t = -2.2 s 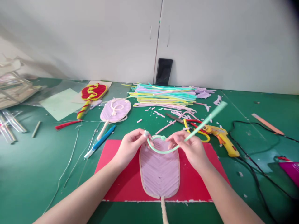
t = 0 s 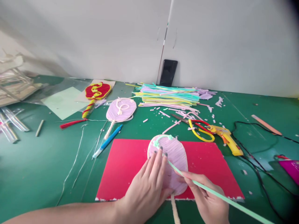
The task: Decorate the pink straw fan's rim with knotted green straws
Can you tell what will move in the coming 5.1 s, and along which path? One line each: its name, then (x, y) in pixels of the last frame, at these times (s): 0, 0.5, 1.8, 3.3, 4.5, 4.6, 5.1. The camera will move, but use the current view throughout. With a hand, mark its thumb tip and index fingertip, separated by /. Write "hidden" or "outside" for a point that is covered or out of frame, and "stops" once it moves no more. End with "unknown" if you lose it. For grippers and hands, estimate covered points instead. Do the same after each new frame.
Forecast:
long mint-green fuzzy straw (pipe cleaner): (199, 184) (191, 185) (181, 189) (184, 190) (183, 189) (187, 189) (204, 167)
left hand: (171, 188)/(166, 158) (171, 188)/(165, 160) (156, 176)/(162, 158) (159, 176)/(160, 158) (158, 173)/(161, 155) stops
right hand: (185, 182)/(181, 175) (181, 182)/(177, 176) (175, 185)/(170, 180) (174, 183)/(169, 179) (173, 182)/(168, 179) (173, 181)/(169, 178) (191, 165)/(188, 161)

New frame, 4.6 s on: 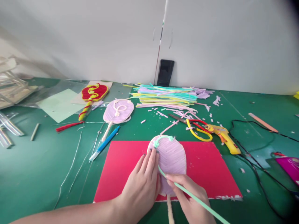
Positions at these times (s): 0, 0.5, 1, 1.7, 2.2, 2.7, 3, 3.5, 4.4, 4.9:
long mint-green fuzzy straw (pipe cleaner): (185, 190) (202, 167) (198, 154) (173, 148) (166, 152) (166, 149) (169, 147) (170, 147) (172, 150) (171, 149)
left hand: (156, 175)/(160, 157) (158, 175)/(161, 156) (158, 176)/(161, 158) (158, 176)/(161, 158) (154, 175)/(162, 157) (162, 179)/(169, 161) (162, 181)/(170, 160) (161, 181)/(169, 160) (158, 173)/(166, 157) (153, 158)/(163, 160)
right hand: (171, 182)/(167, 180) (188, 165)/(186, 161) (194, 153)/(194, 155) (174, 148)/(163, 143) (174, 152)/(163, 151) (174, 152)/(165, 152) (175, 173)/(176, 174) (166, 192)/(159, 192) (182, 182)/(179, 186) (183, 182)/(178, 185)

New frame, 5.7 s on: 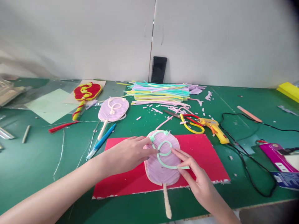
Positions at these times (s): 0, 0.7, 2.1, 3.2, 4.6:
long mint-green fuzzy straw (pipe cleaner): (164, 142) (164, 141) (164, 141) (169, 118) (150, 121)
left hand: (148, 153)/(157, 155) (151, 172)/(158, 153) (158, 162)/(160, 153) (187, 140)/(192, 144) (160, 126)/(158, 130)
right hand: (181, 170)/(180, 173) (180, 172)/(179, 174) (180, 169)/(180, 172) (202, 125)/(200, 127) (173, 127)/(173, 122)

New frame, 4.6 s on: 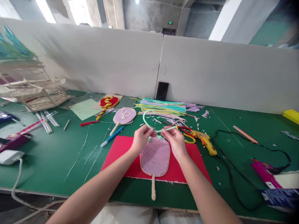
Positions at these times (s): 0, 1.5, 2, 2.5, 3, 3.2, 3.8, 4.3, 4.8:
long mint-green fuzzy straw (pipe cleaner): (149, 124) (150, 125) (157, 121) (158, 121) (169, 129) (170, 130) stops
left hand: (155, 129)/(153, 132) (157, 130)/(156, 133) (156, 135)/(154, 139) (157, 134)/(154, 140) (161, 139)/(160, 143) (160, 136)/(160, 141) (163, 140)/(160, 146) (161, 139)/(158, 141) (160, 140)/(158, 140)
right hand: (164, 130)/(166, 128) (159, 133)/(159, 133) (159, 136)/(160, 137) (159, 135)/(157, 136) (158, 139)/(157, 135) (159, 136)/(159, 134) (160, 134)/(162, 135) (160, 134)/(161, 135) (160, 134)/(160, 135)

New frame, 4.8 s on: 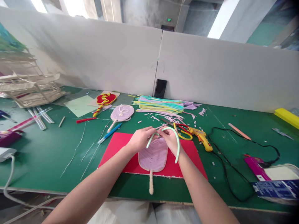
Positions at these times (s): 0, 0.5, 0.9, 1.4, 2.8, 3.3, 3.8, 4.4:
long mint-green fuzzy straw (pipe cleaner): (169, 128) (169, 127) (169, 127) (167, 130) (161, 123) (158, 121) (159, 121) (161, 123)
left hand: (158, 137)/(156, 137) (157, 135)/(154, 138) (157, 137)/(155, 137) (154, 134)/(154, 138) (152, 131)/(149, 136) (146, 122)/(145, 131) (147, 122)/(147, 130) (150, 124)/(148, 131)
right hand: (158, 130)/(158, 131) (157, 130)/(157, 130) (156, 132)/(157, 132) (157, 131)/(157, 131) (157, 100)/(162, 104) (158, 100)/(162, 102) (157, 100)/(162, 102) (159, 98)/(163, 99)

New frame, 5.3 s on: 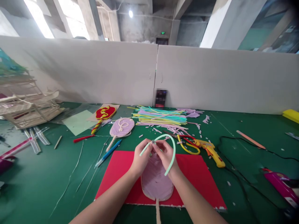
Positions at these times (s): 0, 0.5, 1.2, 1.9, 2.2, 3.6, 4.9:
left hand: (154, 143)/(153, 150) (157, 145)/(157, 152) (157, 145)/(161, 148) (155, 144)/(154, 149) (155, 144)/(154, 150) (153, 139)/(155, 146) (159, 146)/(157, 150)
right hand: (154, 144)/(154, 143) (158, 143)/(158, 145) (163, 142)/(163, 145) (157, 144)/(159, 144) stops

